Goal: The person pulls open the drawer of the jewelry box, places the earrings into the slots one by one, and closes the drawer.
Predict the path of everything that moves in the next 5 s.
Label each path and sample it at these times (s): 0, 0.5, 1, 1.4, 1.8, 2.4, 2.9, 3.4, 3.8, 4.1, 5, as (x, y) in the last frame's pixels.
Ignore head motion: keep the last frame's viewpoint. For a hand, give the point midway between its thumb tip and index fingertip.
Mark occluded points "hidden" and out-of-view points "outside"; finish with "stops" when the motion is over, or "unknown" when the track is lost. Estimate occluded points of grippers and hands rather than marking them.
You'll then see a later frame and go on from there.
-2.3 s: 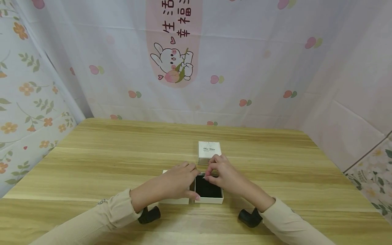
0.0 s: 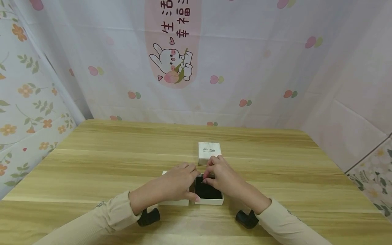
silver star earring: hidden hidden hidden (229, 186) (229, 186) (229, 186) (229, 186) (229, 186) (228, 186) (229, 184) (228, 177)
right hand: (206, 182) (206, 182) (214, 173) (223, 170) (230, 174) (232, 185) (231, 186) (232, 187) (232, 186) (232, 184) (232, 178)

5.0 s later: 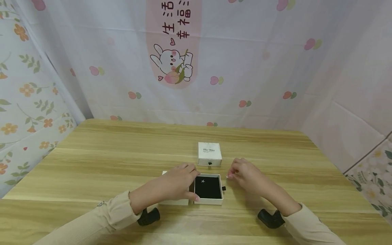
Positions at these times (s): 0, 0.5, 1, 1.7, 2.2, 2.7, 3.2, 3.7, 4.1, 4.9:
silver star earring: (227, 177) (223, 175) (209, 180) (204, 192) stops
right hand: (232, 178) (227, 176) (213, 182) (207, 192) (207, 192) (208, 191) (208, 193) (208, 192) (209, 191) (209, 186)

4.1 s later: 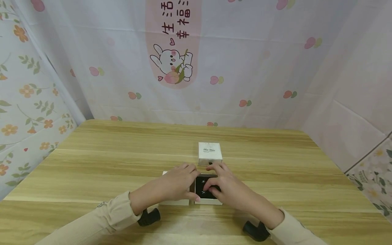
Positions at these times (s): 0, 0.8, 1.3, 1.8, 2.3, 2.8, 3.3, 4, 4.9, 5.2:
silver star earring: (203, 181) (203, 181) (203, 181) (203, 181) (203, 181) (203, 181) (203, 181) (203, 181) (197, 181) (195, 181)
silver star earring: (203, 192) (203, 193) (203, 193) (203, 193) (203, 193) (203, 193) (203, 193) (203, 193) (197, 192) (195, 192)
left hand: (202, 188) (201, 188) (202, 187) (202, 187) (197, 186) (180, 187) stops

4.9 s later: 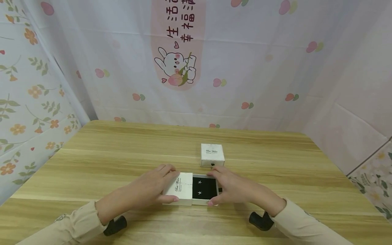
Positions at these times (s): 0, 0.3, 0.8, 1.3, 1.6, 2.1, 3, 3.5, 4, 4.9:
white drawer with black lining: (205, 189) (204, 189) (203, 189) (202, 189) (201, 189) (200, 189) (198, 189) stops
right hand: (209, 190) (208, 190) (205, 190) (203, 190) (201, 190) (199, 189) (194, 191) (194, 184) (208, 179) (208, 191)

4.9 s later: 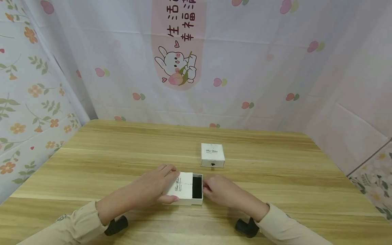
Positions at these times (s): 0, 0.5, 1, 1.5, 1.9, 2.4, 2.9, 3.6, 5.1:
right hand: (208, 191) (204, 190) (202, 190) (200, 190) (200, 190) (198, 190) (198, 190) (190, 182) (193, 186)

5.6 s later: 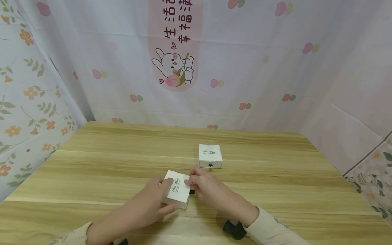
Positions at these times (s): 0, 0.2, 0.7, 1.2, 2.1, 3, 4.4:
white jewelry box with lettering: (176, 189) (177, 189) (177, 187) (175, 182) (176, 174) (180, 162) hidden
left hand: (177, 196) (179, 196) (180, 193) (180, 187) (174, 179) (177, 164) unknown
right hand: (190, 187) (190, 187) (191, 187) (189, 187) (189, 183) (194, 175) unknown

